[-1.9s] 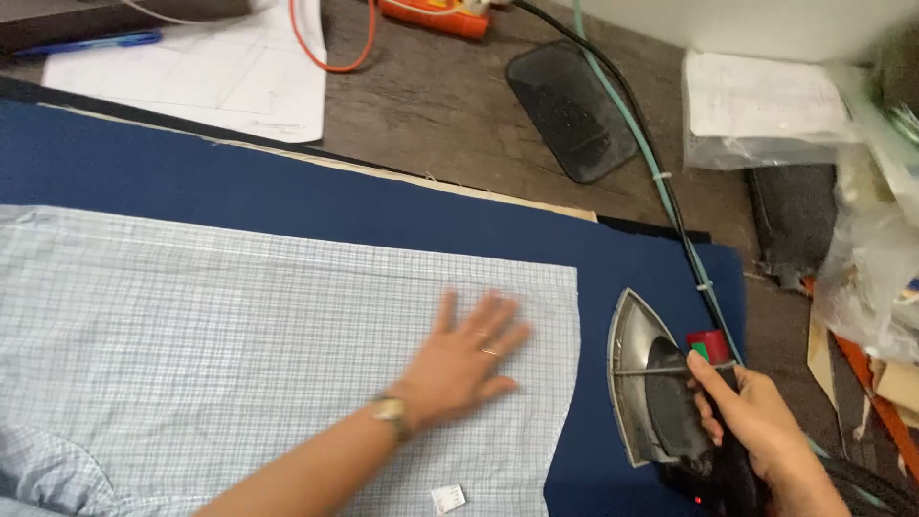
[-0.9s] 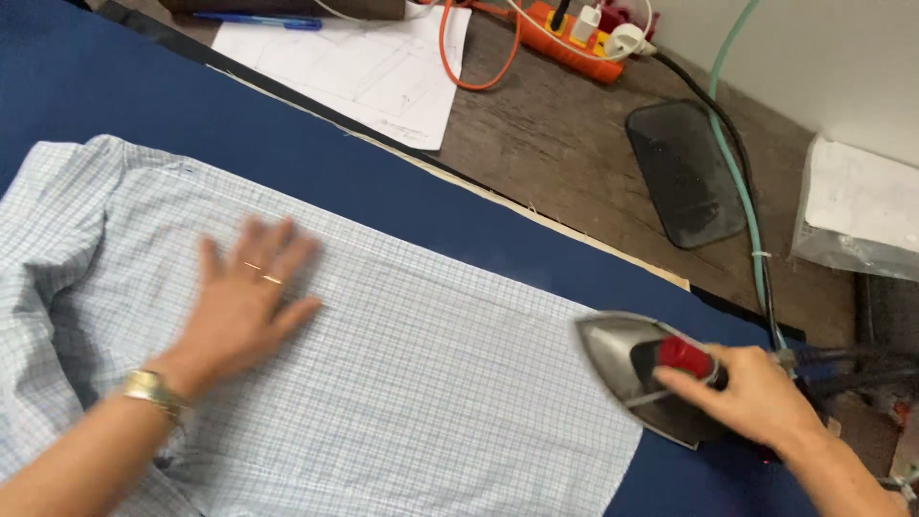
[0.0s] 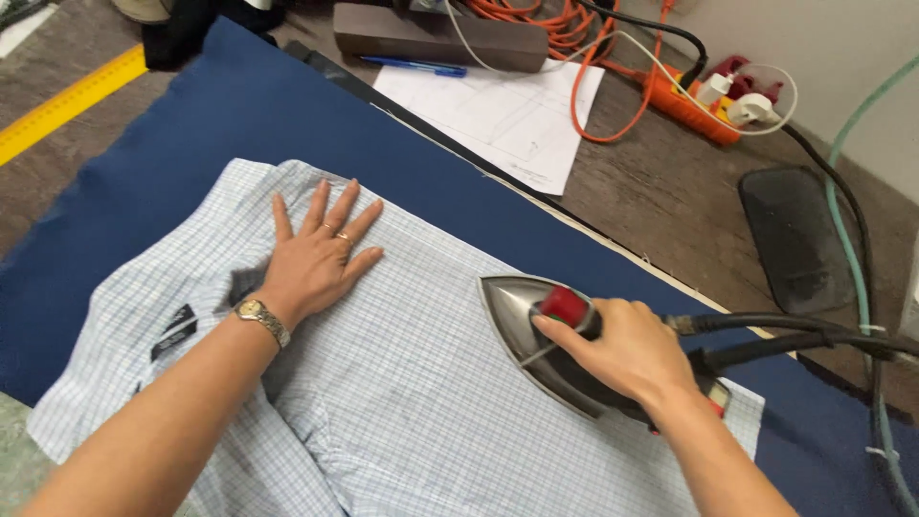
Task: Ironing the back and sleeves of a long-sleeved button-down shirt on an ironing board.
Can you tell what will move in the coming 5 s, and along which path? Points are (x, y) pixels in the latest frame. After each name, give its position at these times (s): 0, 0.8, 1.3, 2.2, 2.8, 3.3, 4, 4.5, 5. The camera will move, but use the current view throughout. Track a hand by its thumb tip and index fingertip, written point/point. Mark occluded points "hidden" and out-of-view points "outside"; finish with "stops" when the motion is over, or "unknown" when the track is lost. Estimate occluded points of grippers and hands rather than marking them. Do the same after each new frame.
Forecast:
steam iron: (574, 345) (392, 242) (551, 335) outside outside (545, 473) outside outside outside
light blue checked shirt: (373, 373) (393, 376) (372, 380) stops
left hand: (381, 249)/(381, 204) (260, 191)/(237, 169) (386, 272)/(376, 208) (386, 294)/(371, 233) (376, 392)/(372, 297) (340, 366)/(331, 287) (256, 363)/(295, 285) (251, 356)/(297, 303) (284, 420)/(299, 352)
right hand: (536, 321)/(582, 353) (343, 196)/(392, 225) (503, 296)/(551, 341) outside (705, 504)/outside (503, 436)/(546, 485) outside outside unknown

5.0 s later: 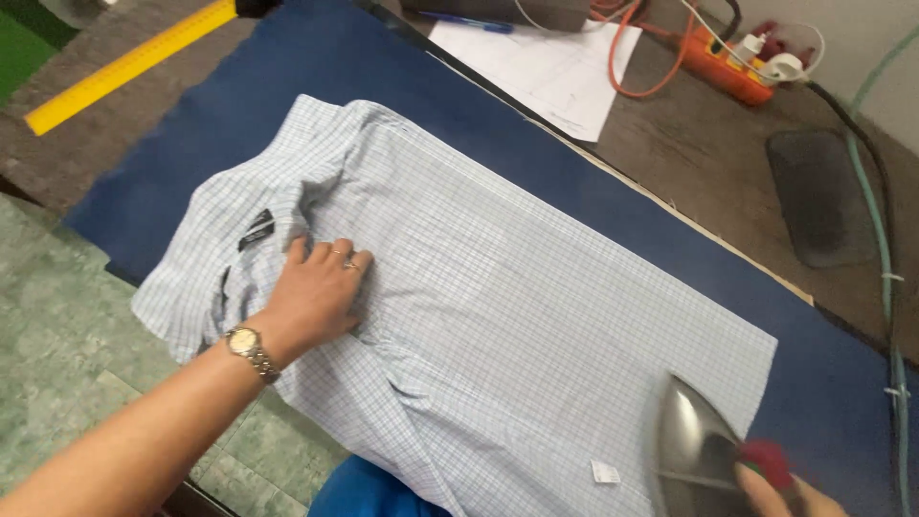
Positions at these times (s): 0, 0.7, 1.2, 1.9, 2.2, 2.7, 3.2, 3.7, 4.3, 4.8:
steam iron: (662, 468) (424, 308) (375, 220) (445, 252) (375, 153) (398, 186) (407, 208) (384, 226) (361, 195) (496, 245)
light blue checked shirt: (424, 323) (421, 302) (407, 306) (413, 299) (407, 311) (406, 300) (407, 305) (412, 322) (442, 330) (423, 315)
left hand: (351, 313)/(365, 257) (310, 161)/(263, 135) (297, 121)/(287, 113) (307, 124)/(293, 126) (300, 128)/(288, 126) (293, 115)/(286, 123) (303, 153)/(290, 145) (294, 170)/(293, 162) (303, 138)/(289, 159) (316, 144)/(295, 158)

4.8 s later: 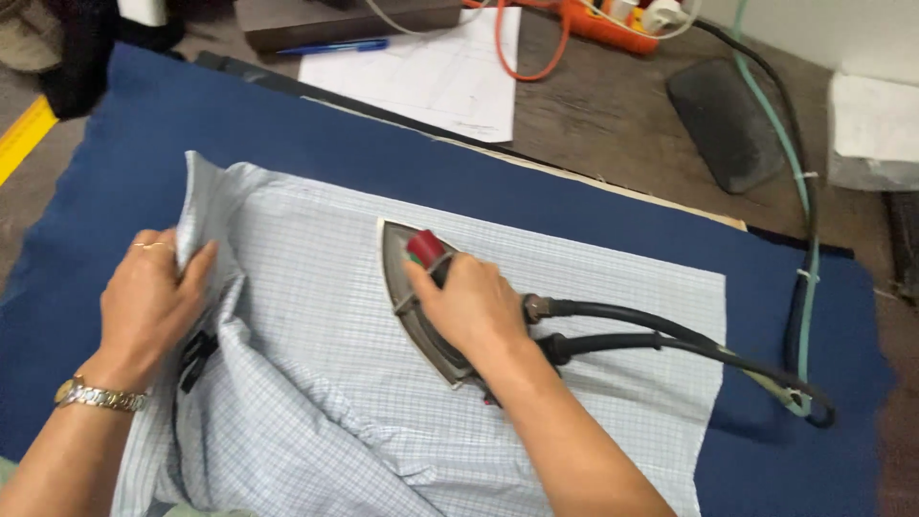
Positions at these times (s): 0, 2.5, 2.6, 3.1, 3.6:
steam iron: (445, 304) (732, 225) stops
light blue checked shirt: (395, 359) outside outside outside hidden
left hand: (209, 250)/(190, 271) outside outside unknown
right hand: (407, 264)/(447, 294) (752, 171)/(761, 200) (746, 172)/(757, 158) unknown

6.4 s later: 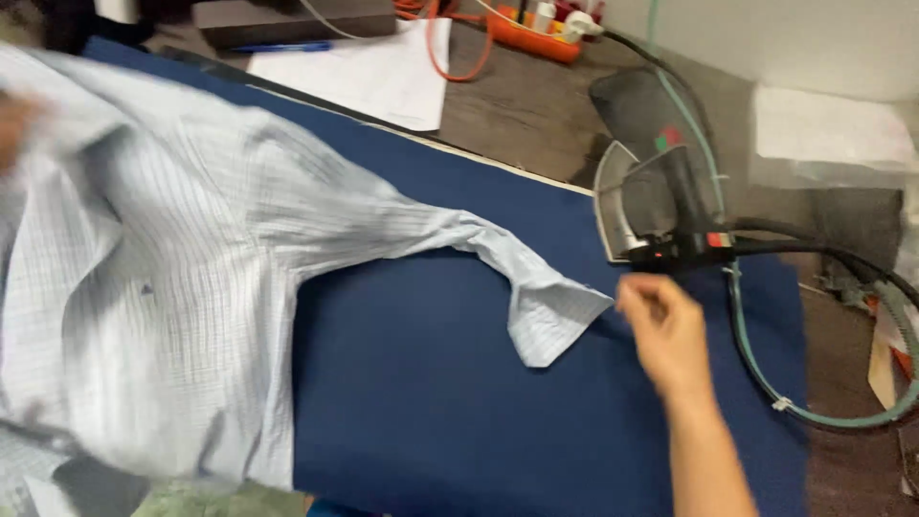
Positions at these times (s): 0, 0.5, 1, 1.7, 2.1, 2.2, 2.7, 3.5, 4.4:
steam iron: (661, 208) (661, 208) (661, 208) (659, 239) (594, 371) (574, 375) (536, 294) (544, 250) (538, 361)
light blue checked shirt: (172, 287) (217, 258) (205, 250) (186, 272) (183, 267) (181, 267) (175, 257) (156, 260) (150, 272)
left hand: (115, 133)/(62, 102) (409, 228)/(425, 211) (430, 314)/(454, 290) (460, 303)/(462, 303) (461, 274)/(451, 283) (465, 277)/(457, 282) (446, 252)/(438, 237) (400, 197)/(396, 191) (393, 306)/(394, 304)
right hand: (622, 295)/(619, 293) (562, 300)/(610, 256) (666, 181)/(700, 150) (662, 181)/(676, 218) (587, 337)/(591, 350) (556, 345)/(570, 361) (495, 256)/(531, 287) (503, 210)/(541, 235) (507, 369)/(532, 364)

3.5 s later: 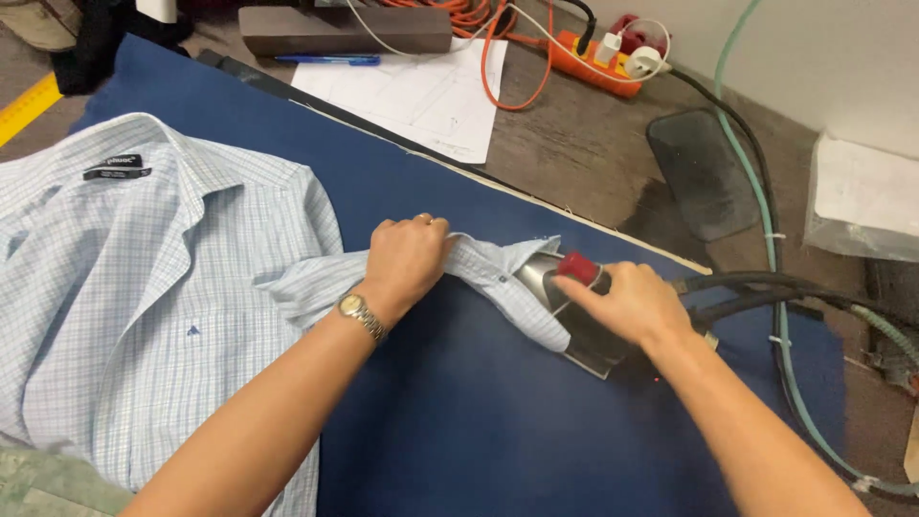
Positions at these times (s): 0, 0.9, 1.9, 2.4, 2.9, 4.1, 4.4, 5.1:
steam iron: (592, 316) (575, 439) (723, 236) (721, 224) stops
light blue checked shirt: (179, 309) (161, 327) (151, 331) (112, 350) (189, 317) (265, 333) (276, 343) (293, 326)
left hand: (442, 245)/(439, 238) (427, 367)/(427, 362) (464, 378)/(470, 357) (328, 280)/(322, 265) (193, 133)/(192, 164) (331, 407)/(383, 380) (393, 370)/(413, 362) (400, 416)/(435, 408)
right hand: (560, 281)/(596, 309) (550, 459)/(574, 449) (744, 182)/(754, 211) (585, 321)/(582, 319) (718, 414)/(693, 418) (732, 463)/(734, 464) (662, 435)/(669, 428) (632, 502)/(627, 495)

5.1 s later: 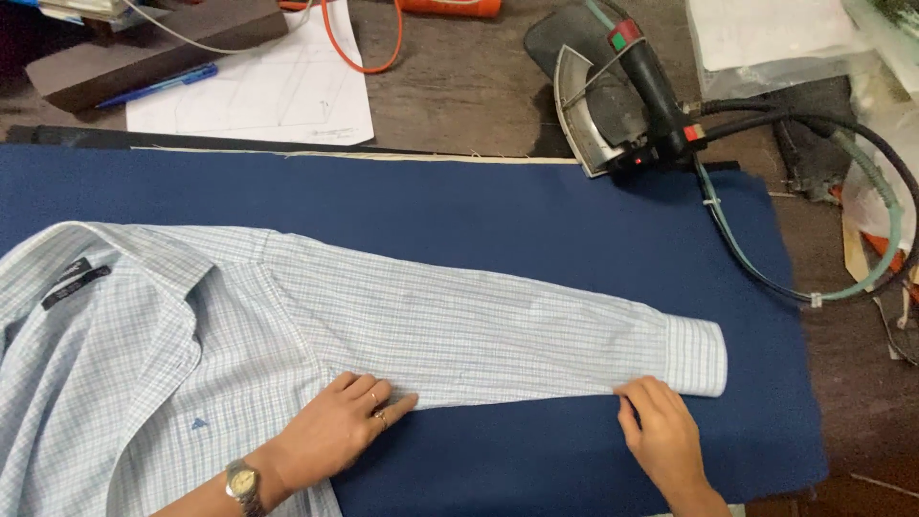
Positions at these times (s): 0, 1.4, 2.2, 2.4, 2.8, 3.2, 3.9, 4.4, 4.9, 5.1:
steam iron: (622, 109) (622, 109) (622, 109) (622, 109) (622, 109) (622, 109) (622, 114) (571, 251) (558, 366) (503, 367)
left hand: (381, 416)/(412, 394) (411, 371)/(411, 306) (380, 328)/(376, 264) (413, 334)/(411, 275) (414, 380)/(412, 305) (419, 418)/(412, 315) (500, 404)/(474, 328) (381, 366)/(347, 309) (385, 401)/(331, 325) (373, 408)/(305, 321)
right hand: (622, 400)/(616, 396) (438, 337)/(447, 291) (506, 313)/(521, 274) (528, 321)/(550, 283) (539, 340)/(565, 295) (550, 341)/(576, 294) (621, 57)/(624, 91) (568, 208)/(613, 249) (531, 376)/(570, 379) (470, 374)/(520, 383)

